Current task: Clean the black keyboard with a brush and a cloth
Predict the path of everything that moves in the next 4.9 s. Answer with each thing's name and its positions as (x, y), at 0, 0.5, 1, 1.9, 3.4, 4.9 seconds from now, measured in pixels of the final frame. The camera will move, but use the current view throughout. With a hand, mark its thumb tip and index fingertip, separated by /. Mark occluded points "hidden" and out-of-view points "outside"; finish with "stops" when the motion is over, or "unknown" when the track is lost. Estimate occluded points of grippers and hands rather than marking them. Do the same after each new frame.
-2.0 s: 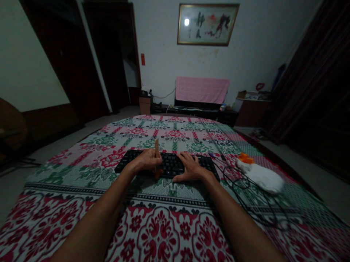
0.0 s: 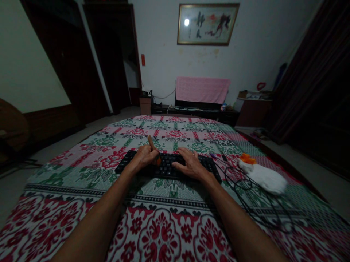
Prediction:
left hand: (157, 152)/(158, 156) (157, 154)/(158, 159) (159, 157)/(158, 162) (158, 161)/(159, 160) (158, 149)/(159, 148) (152, 152)/(152, 153)
right hand: (173, 164)/(175, 150) (183, 159)/(182, 156) stops

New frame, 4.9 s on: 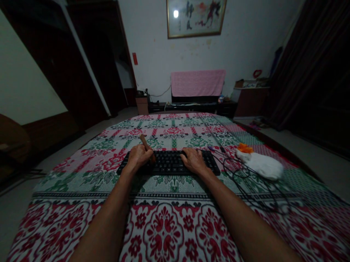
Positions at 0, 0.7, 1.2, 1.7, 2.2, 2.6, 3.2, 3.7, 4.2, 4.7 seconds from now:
small wooden-handled brush: (148, 149) (150, 150) (147, 151) (148, 154) (145, 149) (146, 150) (143, 153) (143, 148) (143, 149) (142, 154)
left hand: (151, 150)/(151, 152) (154, 152)/(154, 154) (152, 155)/(150, 158) (150, 156)/(150, 159) (150, 148)/(151, 146) (150, 153)/(149, 152) (147, 155)/(145, 158) (148, 147)/(148, 146) (147, 150)/(147, 149) (145, 158)/(145, 159)
right hand: (182, 155)/(182, 152) (182, 155)/(182, 152) (182, 155)/(182, 152) (182, 155)/(182, 151) (182, 155)/(182, 151) (182, 155)/(182, 151) (182, 155)/(182, 152) (162, 172)/(166, 156) (162, 175)/(166, 156) (162, 175)/(166, 156)

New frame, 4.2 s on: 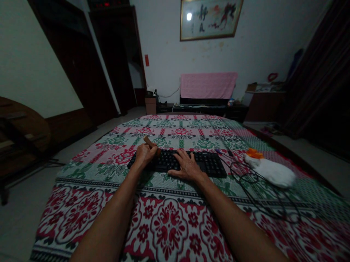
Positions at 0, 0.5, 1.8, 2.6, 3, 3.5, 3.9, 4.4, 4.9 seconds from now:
small wooden-handled brush: (152, 146) (151, 151) (150, 144) (150, 150) (147, 144) (148, 147) (146, 152) (145, 148) (145, 149)
left hand: (156, 148)/(156, 147) (154, 155)/(153, 156) (154, 145)/(154, 145) (153, 154)/(152, 156) (152, 146)/(151, 145) (153, 148)/(153, 147) (148, 154)/(148, 157) (151, 147)/(150, 145) (148, 153)/(147, 153)

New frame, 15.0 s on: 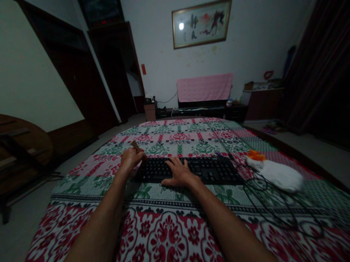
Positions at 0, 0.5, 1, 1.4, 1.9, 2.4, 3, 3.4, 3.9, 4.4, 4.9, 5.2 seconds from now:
small wooden-handled brush: (139, 151) (138, 157) (137, 152) (135, 156) (137, 161) (143, 155) (150, 149) (152, 151) (154, 149) (162, 152) (165, 152) (174, 154)
left hand: (142, 153)/(141, 153) (142, 161)/(141, 161) (140, 153)/(139, 154) (140, 158)/(139, 159) (140, 164)/(139, 168) unknown
right hand: (162, 185)/(165, 162) (162, 185)/(166, 162) (162, 185)/(166, 162) (162, 185)/(165, 162) (162, 185)/(166, 162) (162, 185)/(165, 162) (163, 181)/(168, 158) (173, 181)/(177, 163) (172, 181)/(177, 163) (172, 181)/(177, 163) (177, 165)/(182, 152) (184, 154)/(182, 150)

